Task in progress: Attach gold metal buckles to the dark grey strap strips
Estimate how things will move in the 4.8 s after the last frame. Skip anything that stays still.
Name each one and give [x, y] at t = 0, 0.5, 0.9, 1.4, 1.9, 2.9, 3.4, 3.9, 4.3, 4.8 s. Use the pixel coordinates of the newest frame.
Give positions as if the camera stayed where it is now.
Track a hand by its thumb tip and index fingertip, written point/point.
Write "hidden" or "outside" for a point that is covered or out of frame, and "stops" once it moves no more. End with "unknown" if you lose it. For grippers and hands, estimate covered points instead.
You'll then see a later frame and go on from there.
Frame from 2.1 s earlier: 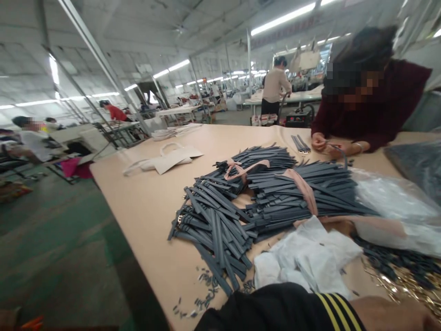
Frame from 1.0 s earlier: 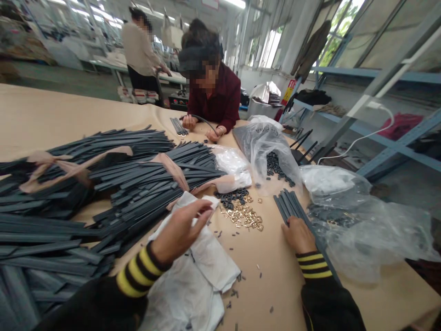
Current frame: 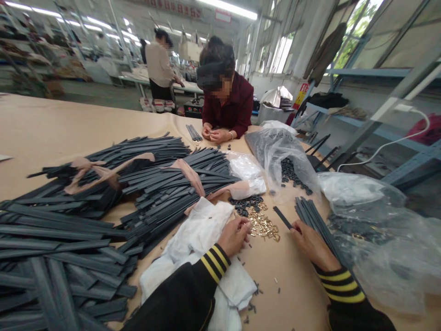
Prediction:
dark grey strap strip: [293, 230] [263, 240] [267, 247] [268, 248] [266, 241] [271, 235] [268, 244] [269, 247] [270, 251] [273, 254]
gold metal buckle: [249, 223] [241, 219] [248, 227] [253, 231] [249, 225] [253, 224] [246, 227] [247, 229] [239, 223] [240, 225]
left hand: [251, 222]/[250, 224] [243, 215]/[241, 224] [252, 223]/[246, 232] [253, 229]/[254, 230] [249, 226]/[249, 230] [253, 228]/[255, 220] [249, 218]/[246, 233] [251, 220]/[247, 236] [242, 216]/[240, 223] [247, 220]/[245, 227]
right hand: [291, 229]/[290, 233] [258, 235]/[256, 238] [257, 236]/[255, 238] [258, 233]/[258, 235] [259, 230]/[259, 236] [266, 230]/[266, 236] [265, 237]/[264, 249] [260, 239]/[257, 246] [266, 236]/[257, 236] [264, 233]/[259, 238]

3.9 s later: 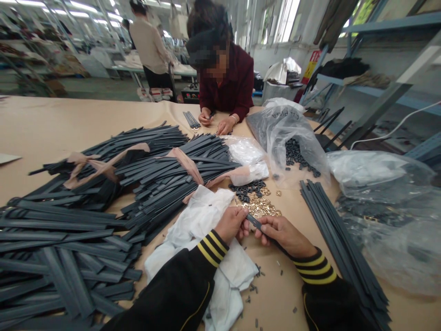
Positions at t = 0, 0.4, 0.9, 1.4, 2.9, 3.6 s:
dark grey strap strip: [269, 234] [270, 237] [274, 240] [274, 231] [272, 221] [267, 230]
gold metal buckle: [247, 217] [239, 210] [240, 212] hidden hidden hidden
small dark grey keeper loop: hidden hidden hidden [238, 191] [253, 214] [257, 219]
left hand: [250, 207]/[247, 224] [242, 203]/[240, 211] [247, 207]/[245, 214] [237, 196]/[240, 198] [257, 215]/[252, 211] [257, 215]/[259, 215]
right hand: [260, 226]/[257, 233] [267, 223]/[258, 223] [265, 219]/[260, 225] [267, 218]/[268, 231] [266, 213]/[264, 219] [262, 218]/[266, 231]

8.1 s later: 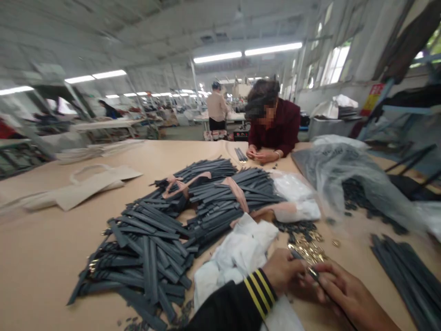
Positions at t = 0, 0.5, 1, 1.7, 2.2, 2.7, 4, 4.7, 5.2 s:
dark grey strap strip: [327, 296] [321, 282] [329, 286] [335, 300] [322, 271] [319, 286] [318, 288] [340, 259] [339, 262]
gold metal buckle: [311, 271] [308, 262] [312, 266] [313, 271] [304, 260] [314, 278] [304, 274] [300, 258] [300, 257]
small dark grey keeper loop: hidden hidden hidden hidden hidden hidden [291, 237] [318, 265] [314, 266]
left hand: [314, 262]/[315, 272] [312, 260]/[310, 271] [311, 258]/[309, 268] [311, 266]/[310, 266] [307, 252]/[318, 265] [320, 275]/[313, 279] [312, 277]/[311, 282] [306, 256]/[302, 262] [308, 262]/[305, 267]

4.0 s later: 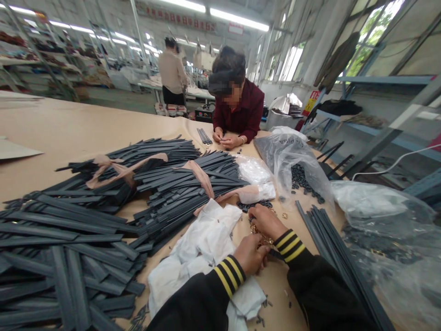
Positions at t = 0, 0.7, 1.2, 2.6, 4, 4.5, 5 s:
dark grey strap strip: [272, 255] [290, 228] [289, 231] [294, 238] hidden hidden hidden
dark grey strap strip: hidden [320, 227] [320, 227] [320, 227] [320, 227] [320, 227] [330, 238]
gold metal buckle: [263, 246] [261, 234] [260, 233] [260, 230] hidden hidden hidden
small dark grey keeper loop: [252, 217] [274, 237] [271, 238] [275, 234] hidden hidden hidden
left hand: [268, 247]/[267, 251] [266, 231]/[262, 237] [267, 236]/[264, 241] [269, 231]/[265, 237] [273, 252]/[275, 254] unknown
right hand: [254, 218]/[250, 218] [271, 235]/[271, 235] [271, 236]/[270, 236] [289, 243]/[294, 242] unknown

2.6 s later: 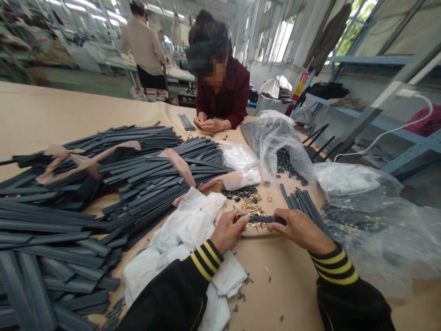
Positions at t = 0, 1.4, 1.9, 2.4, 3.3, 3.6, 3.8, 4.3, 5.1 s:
dark grey strap strip: [288, 202] [288, 202] [288, 202] [303, 219] [247, 226] [248, 222] [249, 221] [256, 224] [267, 225]
gold metal buckle: hidden hidden hidden hidden [224, 207] [225, 207] [225, 206] [244, 219] [252, 220]
left hand: [250, 216]/[246, 223] [255, 236]/[257, 237] unknown

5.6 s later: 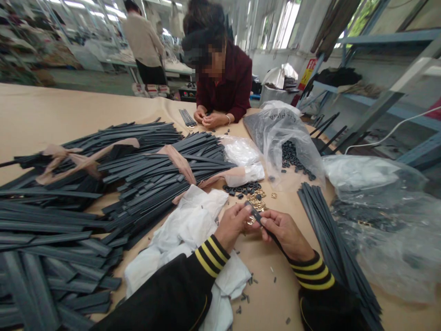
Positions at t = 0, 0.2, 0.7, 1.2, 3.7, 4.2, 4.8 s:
dark grey strap strip: [271, 234] [272, 236] [272, 225] [275, 227] [261, 221] stops
gold metal buckle: [250, 221] [239, 210] [234, 206] hidden hidden [262, 222] [257, 223]
left hand: [250, 209]/[250, 210] [245, 205]/[242, 210] [240, 202]/[237, 205] [245, 212]/[247, 216] [263, 220]/[255, 222] [260, 215]/[256, 214] [259, 210]/[256, 216]
right hand: [261, 218]/[257, 221] [267, 222]/[257, 226] [277, 229]/[274, 228] [271, 223]/[273, 230] unknown

